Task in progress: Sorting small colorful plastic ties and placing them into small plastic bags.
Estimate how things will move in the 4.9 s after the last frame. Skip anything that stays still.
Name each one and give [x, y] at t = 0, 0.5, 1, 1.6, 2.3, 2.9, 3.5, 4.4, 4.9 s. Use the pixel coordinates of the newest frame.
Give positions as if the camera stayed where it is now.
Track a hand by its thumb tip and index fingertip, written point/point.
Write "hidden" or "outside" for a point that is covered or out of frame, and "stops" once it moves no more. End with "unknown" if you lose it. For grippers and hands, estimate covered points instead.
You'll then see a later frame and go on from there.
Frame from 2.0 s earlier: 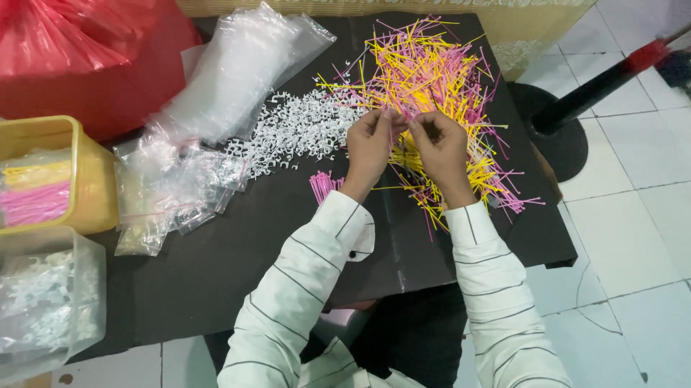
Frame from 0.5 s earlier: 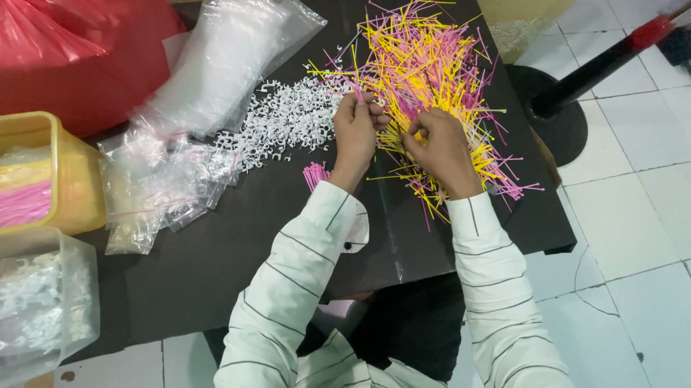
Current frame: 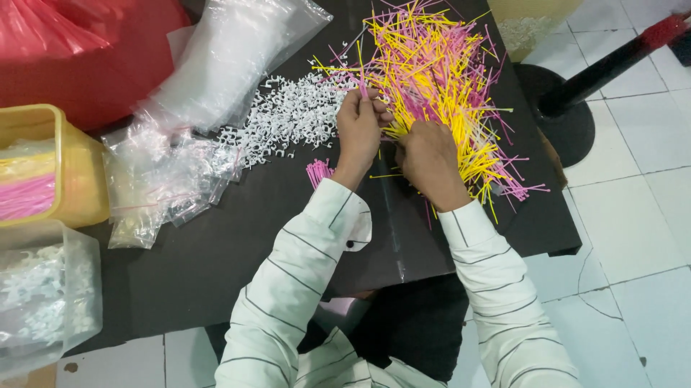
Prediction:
bundle of pink plastic ties: [318, 174] [318, 174] [318, 174] [318, 174] [318, 174] [318, 174] [318, 174] [326, 192] [326, 189]
small bunch of pink plastic ties: [364, 93] [363, 91] [368, 93] [393, 110] [419, 112] [404, 114] [358, 184] hidden hidden
left hand: [364, 97]/[377, 92] [362, 95]/[375, 91] [367, 97]/[381, 96] [391, 107]/[399, 105] [420, 123]/[428, 126] [406, 103]/[413, 100] [324, 188]/[316, 161] [347, 231]/[317, 158] [357, 236]/[326, 158]
right hand: [401, 150]/[408, 151] [410, 140]/[417, 140] [428, 122]/[430, 123] [401, 121]/[400, 116] [432, 118]/[423, 84] [404, 122]/[400, 123] [356, 183]/[360, 187] [337, 184]/[338, 160] [354, 192]/[352, 173]

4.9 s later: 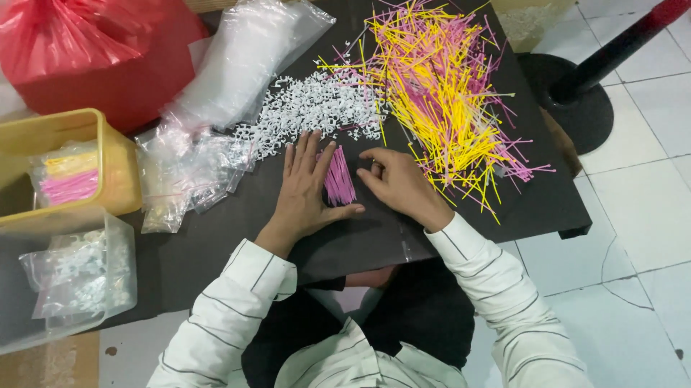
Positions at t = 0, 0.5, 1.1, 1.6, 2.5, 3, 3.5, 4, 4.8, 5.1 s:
left hand: [365, 215]/[334, 143] [420, 181]/[417, 163] [419, 166]/[421, 151] [404, 159]/[418, 145] [401, 155]/[411, 144] [404, 152]/[410, 144] [429, 149]/[428, 148] [422, 132]/[429, 135] [417, 140]/[419, 130] [410, 139]/[420, 132]
right hand: [361, 174]/[360, 158] [447, 162]/[450, 157] [439, 153]/[444, 148] [430, 173]/[437, 169] [434, 164]/[437, 157] [443, 159]/[445, 158] [436, 161]/[437, 158] [463, 138]/[464, 133] [453, 120]/[453, 119] [464, 108]/[462, 110]

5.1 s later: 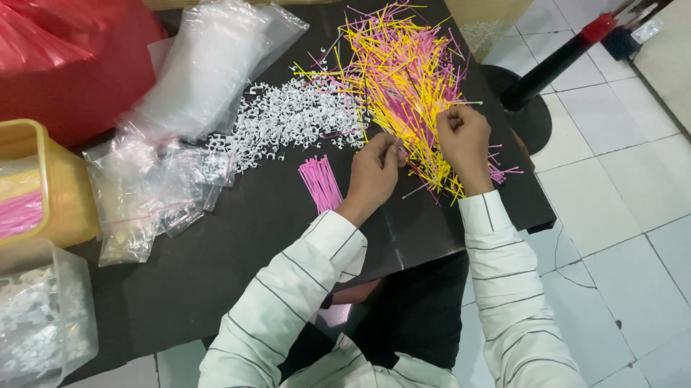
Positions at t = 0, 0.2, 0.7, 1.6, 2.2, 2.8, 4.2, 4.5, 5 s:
small bunch of pink plastic ties: [399, 147] [398, 145] [397, 142] [397, 141] [397, 139] [405, 142] [414, 159] [397, 171] [341, 180]
left hand: [393, 148]/[402, 142] [398, 149]/[405, 147] [397, 146]/[405, 143] [396, 147]/[403, 143] [397, 143]/[403, 143] [399, 145]/[406, 144] [409, 170]/[416, 175] [392, 189]/[399, 191] [314, 214]/[312, 199]
right hand: [441, 117]/[438, 119] [439, 117]/[438, 122] [427, 135]/[431, 129] [422, 140]/[424, 142] [450, 103]/[449, 106] [403, 129]/[404, 137] [422, 152]/[412, 152] [385, 175]/[383, 183] [334, 167]/[337, 162]

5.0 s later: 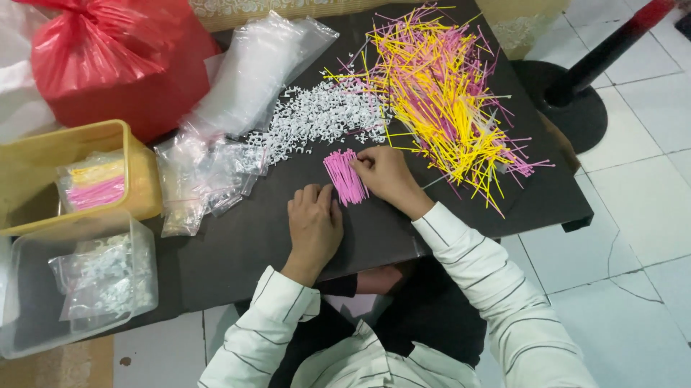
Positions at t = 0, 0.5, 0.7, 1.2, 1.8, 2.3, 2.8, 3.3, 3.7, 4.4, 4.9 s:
small clear plastic bag: hidden hidden hidden hidden hidden [245, 87] [289, 98] [288, 106] [290, 101] [295, 104] [290, 107]
left hand: [331, 204]/[330, 191] [333, 203]/[335, 191] [328, 203]/[330, 193] [282, 187]/[269, 176] [250, 141]/[247, 111] [249, 107]/[253, 107] [308, 127]/[307, 126] [305, 133]/[306, 129] [309, 133]/[311, 129] [308, 136]/[311, 134] [312, 146]/[312, 138]
right hand: [353, 163]/[357, 159] [353, 172]/[351, 164] [351, 173]/[350, 162] [355, 176]/[353, 166] [358, 180]/[353, 169] [355, 178]/[350, 169] [321, 138]/[339, 108] [326, 127]/[321, 120] [328, 128]/[321, 122] [330, 132]/[332, 115] [321, 178]/[351, 155]

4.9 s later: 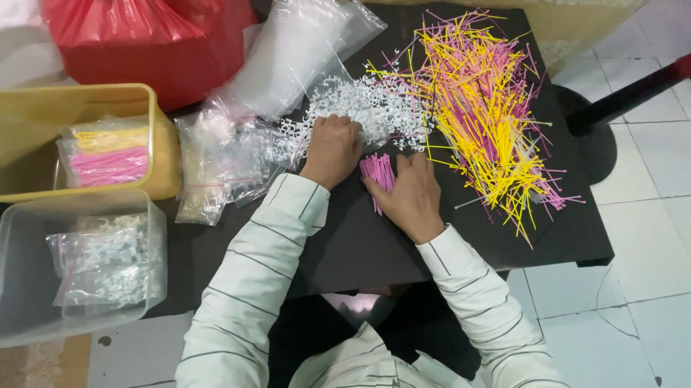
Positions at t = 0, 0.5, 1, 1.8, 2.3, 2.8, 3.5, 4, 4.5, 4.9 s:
bundle of pink plastic ties: [379, 178] [380, 177] [381, 182] [380, 169] [380, 169] [380, 163] [378, 172] [380, 173] [390, 182] [376, 155]
small clear plastic bag: [339, 97] [333, 94] [329, 96] [332, 94] [333, 95] [332, 93] [329, 89] stops
left hand: [355, 142]/[357, 134] [357, 139]/[358, 137] [357, 135]/[356, 138] [361, 131]/[364, 130] [360, 130]/[365, 134] [360, 126]/[367, 119] [357, 115]/[363, 109] [353, 115]/[359, 110] [347, 118]/[353, 114] [356, 125]/[362, 123]
right hand: [367, 180]/[399, 160] [375, 183]/[391, 173] [392, 184]/[394, 181] [387, 157]/[386, 157] [374, 157]/[380, 144] [372, 162]/[384, 154] [383, 165]/[397, 151] [384, 189]/[393, 184] [405, 194]/[407, 194] [387, 161]/[387, 162]

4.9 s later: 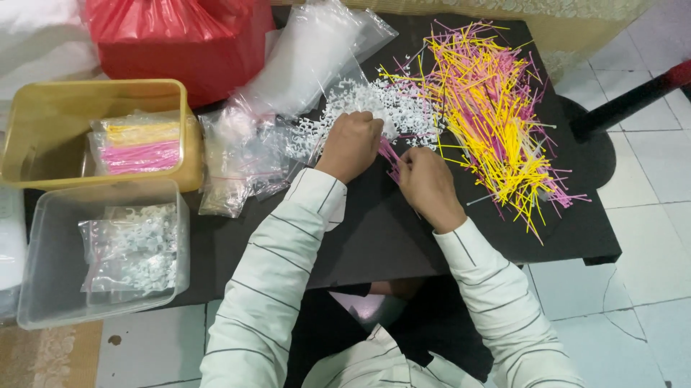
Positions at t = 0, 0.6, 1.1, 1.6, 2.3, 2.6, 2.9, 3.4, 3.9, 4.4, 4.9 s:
bundle of pink plastic ties: [391, 157] [400, 181] [398, 171] [381, 143] [385, 155] [384, 154] [385, 154] [385, 158] [384, 156] stops
small clear plastic bag: [349, 93] [349, 94] [346, 93] [346, 90] [350, 94] [348, 95] [349, 96] [352, 98] [351, 97] [350, 99] [356, 105]
left hand: [375, 127]/[380, 126] [368, 126]/[373, 122] [368, 128]/[373, 125] [372, 123]/[374, 124] [372, 129]/[377, 124] [372, 129]/[377, 126] [376, 130]/[381, 127] [374, 130]/[377, 130] [374, 131]/[379, 127] [373, 133]/[379, 130] [382, 144]/[387, 141]
right hand: [403, 163]/[402, 164] [411, 196]/[417, 191] [423, 194]/[423, 196] [387, 139]/[390, 138] [415, 190]/[419, 191] [421, 188]/[424, 191] [400, 160]/[405, 165] [404, 182]/[407, 168] [398, 160]/[399, 159] [369, 188]/[411, 160] [390, 162]/[398, 155]

